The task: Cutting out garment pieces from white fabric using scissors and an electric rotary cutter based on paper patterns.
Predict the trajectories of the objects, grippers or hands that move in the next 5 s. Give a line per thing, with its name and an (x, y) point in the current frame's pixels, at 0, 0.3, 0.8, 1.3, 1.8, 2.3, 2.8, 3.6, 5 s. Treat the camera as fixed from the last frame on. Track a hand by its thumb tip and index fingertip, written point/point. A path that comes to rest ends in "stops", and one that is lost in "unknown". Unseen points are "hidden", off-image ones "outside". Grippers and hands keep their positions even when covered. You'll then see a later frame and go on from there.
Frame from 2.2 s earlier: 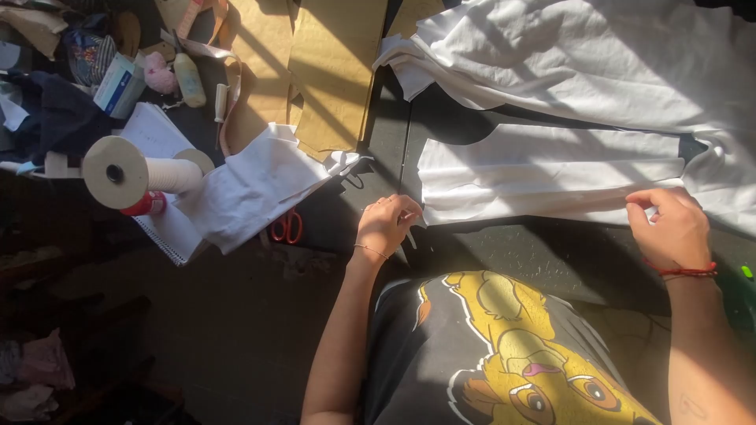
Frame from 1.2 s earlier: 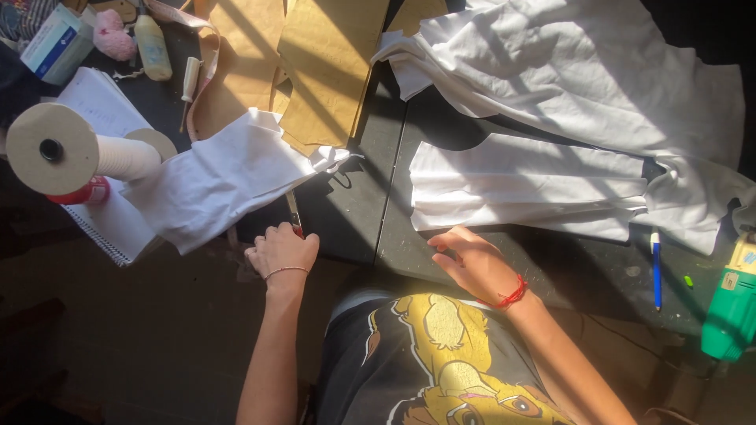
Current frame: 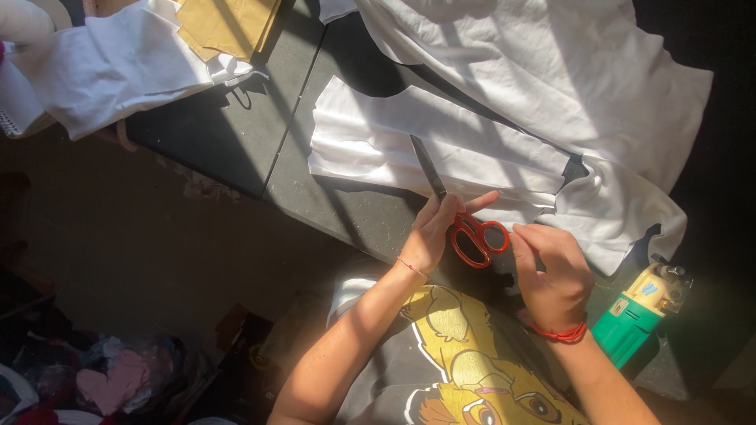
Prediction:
red-handled scissors: (455, 213) (473, 224) (573, 239) (560, 221) (521, 207) (523, 206) (505, 197) (475, 194) (432, 184)
white fabric bodice piece: (435, 153) (435, 153) (427, 155) (428, 154) (422, 159) (422, 158) (420, 159) stops
left hand: (452, 198)/(468, 215) (476, 201)/(488, 223) (443, 218)/(452, 214) (357, 189)/(359, 174) (354, 191)/(359, 173) (352, 193)/(359, 173) (352, 195)/(359, 176) (348, 198)/(359, 178) (362, 191)/(363, 182)
right hand: (511, 237)/(515, 226) (500, 259)/(480, 247) (576, 285)/(593, 254) (569, 262)/(567, 232) (548, 229)/(510, 208) (543, 232)/(523, 227) (516, 233)/(511, 213) (488, 226)/(477, 213) (438, 220)/(430, 191)

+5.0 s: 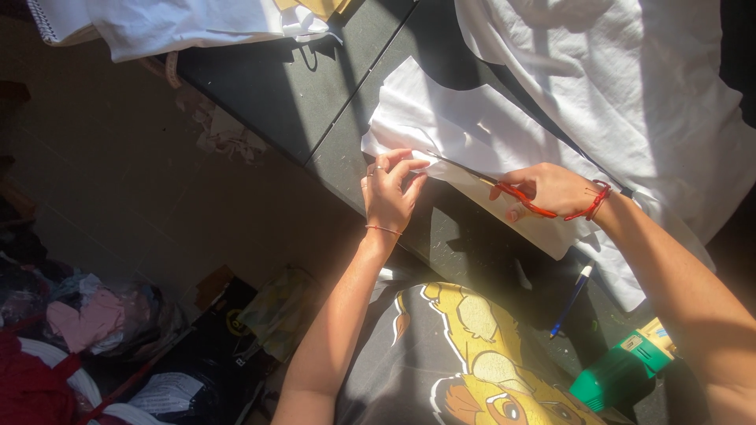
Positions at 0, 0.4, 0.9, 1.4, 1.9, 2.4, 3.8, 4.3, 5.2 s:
red-handled scissors: (496, 184) (492, 184) (502, 258) (491, 247) (496, 256) (502, 265) stops
white fabric bodice piece: (484, 153) (488, 152) (501, 159) (504, 154) (522, 139) (535, 150) (499, 173) stops
left hand: (422, 177)/(426, 167) (422, 176)/(425, 170) (413, 176)/(417, 174) (424, 166)/(425, 159) (450, 141)/(452, 141) (438, 157)/(442, 121) (384, 117)/(378, 107) (376, 111)/(374, 104) (383, 107)/(374, 100)
right hand: (498, 221)/(488, 191) (489, 231)/(487, 201) (524, 300)/(517, 263) (505, 257)/(519, 237) (472, 184)/(496, 149) (613, 239)/(618, 228) (602, 191)/(608, 185) (599, 175)/(601, 170) (611, 190)/(615, 179)

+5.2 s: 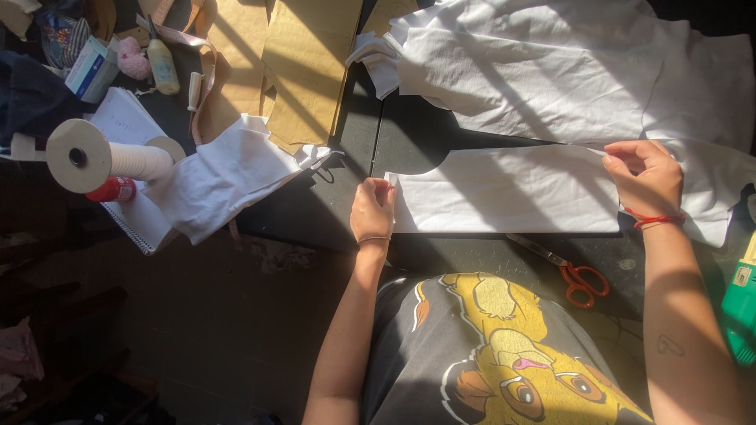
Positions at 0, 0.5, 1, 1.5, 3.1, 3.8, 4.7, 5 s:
green electric rotary cutter: (743, 295) (587, 304) (476, 310) (393, 315) (369, 253) (426, 253) outside outside
white fabric bodice piece: (508, 191) (506, 194) (498, 194) (484, 199) (477, 202) (473, 203) (509, 189) (507, 187)
tiny white fabric scrap: hidden hidden hidden hidden (376, 228) (328, 286) hidden hidden
left hand: (392, 188)/(384, 186) (369, 223)/(369, 217) (389, 244)/(394, 237) (384, 250)/(388, 237) (366, 253)/(377, 241) (308, 290)/(319, 282) (410, 190)/(385, 176) (400, 179)/(388, 179)

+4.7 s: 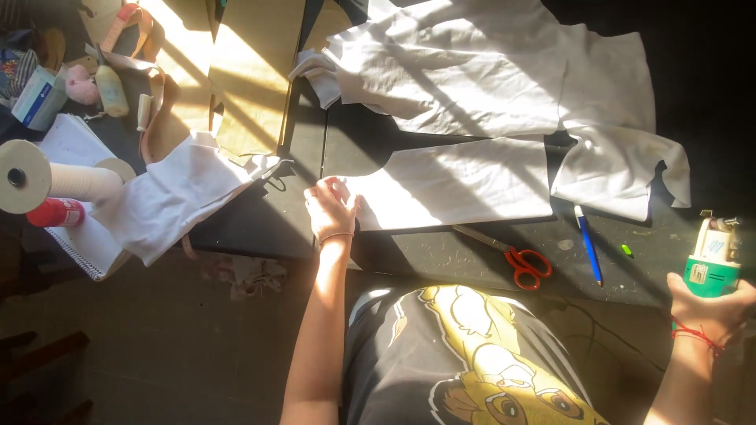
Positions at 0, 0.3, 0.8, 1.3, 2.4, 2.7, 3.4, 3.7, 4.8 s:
green electric rotary cutter: (710, 272) (703, 257) (700, 255) (700, 255) hidden hidden hidden hidden hidden
white fabric bodice piece: (455, 85) (455, 85) (455, 85) (472, 81) (461, 86) (439, 137) (423, 177) (417, 171) (417, 171)
small white fabric piece: hidden hidden hidden hidden hidden hidden (204, 155) (204, 155) (384, 183)
left hand: (358, 195)/(333, 183) (346, 184)/(335, 185) (378, 162)/(379, 157) (379, 51)/(370, 30) (356, 75)/(357, 72) (318, 166)/(321, 172) (278, 225)/(291, 211) (236, 204)/(226, 190) (361, 195)/(355, 167)
right hand: (670, 276)/(717, 290) (663, 262)/(729, 270) (551, 151)/(549, 149) (567, 56)/(587, 43) (544, 77)/(556, 59) (553, 157)/(557, 154) (512, 205)/(495, 206) (449, 204)/(440, 204) (393, 183)/(395, 167)

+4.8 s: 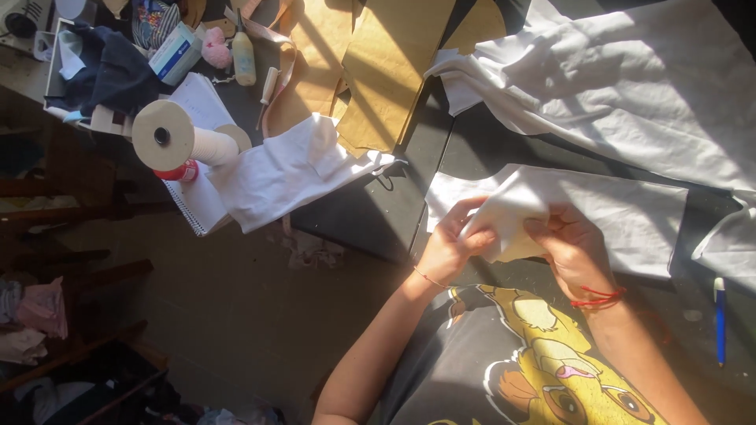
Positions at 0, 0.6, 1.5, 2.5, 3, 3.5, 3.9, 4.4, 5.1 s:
blue pen with white cap: (721, 321) (721, 321) (721, 321) (721, 321) (701, 318) (643, 241) (514, 200) (451, 194) (432, 203)
white fabric bodice piece: (567, 224) (544, 213) (510, 198) (526, 201) (526, 201) (523, 192) stops
white fabric bodice piece: (573, 215) (549, 206) (518, 191) (530, 197) (526, 199) (523, 190) stops
stack of cut white fabric pieces: (289, 171) (289, 171) (289, 171) (289, 171) (289, 171) (289, 171) (271, 172) (355, 200) (345, 200)
small white fabric piece: (510, 215) (600, 219) (574, 210) hidden hidden hidden hidden hidden hidden
left hand: (496, 230)/(489, 196) (442, 209)/(427, 194) (432, 186)/(413, 192) (498, 246)/(517, 212) (532, 267)/(543, 251) (333, 178)/(337, 166) (332, 162)/(329, 164) (395, 230)/(394, 226) (319, 213)/(308, 171)
right hand: (531, 223)/(533, 205) (617, 230)/(613, 211) (622, 239)/(628, 221) (606, 247)/(615, 221) (690, 318)/(711, 318) (639, 251)/(646, 243) (506, 219)/(507, 206) (436, 192)/(451, 224) (407, 222)/(436, 204)

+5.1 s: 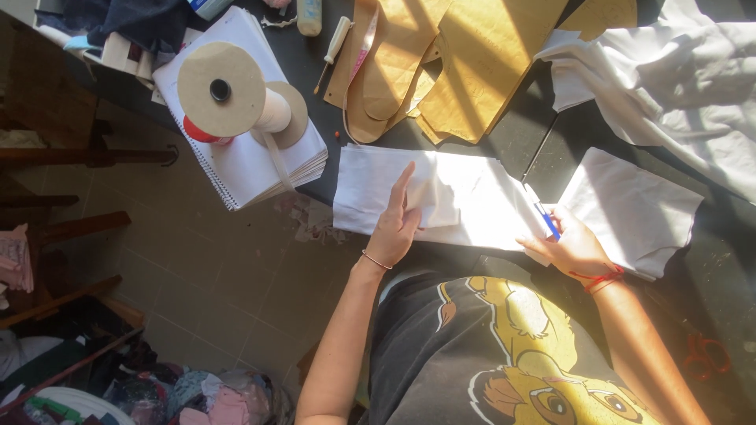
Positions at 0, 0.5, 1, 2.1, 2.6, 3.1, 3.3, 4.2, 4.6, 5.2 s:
blue pen with white cap: (547, 218) (497, 226) (509, 223) (480, 226) (480, 214) (462, 213) (495, 197) (521, 185) (517, 187) (515, 164)
stack of cut white fabric pieces: (437, 198) (403, 196) (397, 197) (388, 195) stops
small white fabric piece: hidden hidden hidden hidden hidden hidden hidden (364, 191) (366, 196) (390, 197)
left hand: (415, 214)/(411, 163) (416, 215)/(433, 205) (390, 210)/(387, 193) (360, 222)/(353, 218) (358, 198)/(355, 198) (381, 215)/(380, 212) (355, 211)/(347, 201) (345, 192)/(338, 190) (346, 201)/(347, 196) (371, 215)/(370, 213)
right hand: (515, 236)/(540, 217) (482, 237)/(476, 225) (491, 230)/(489, 231) (469, 230)/(466, 231) (486, 224)/(482, 216) (478, 227)/(468, 218) (507, 214)/(508, 211) (512, 205)/(528, 176) (508, 208)/(527, 177) (492, 215)/(497, 189)

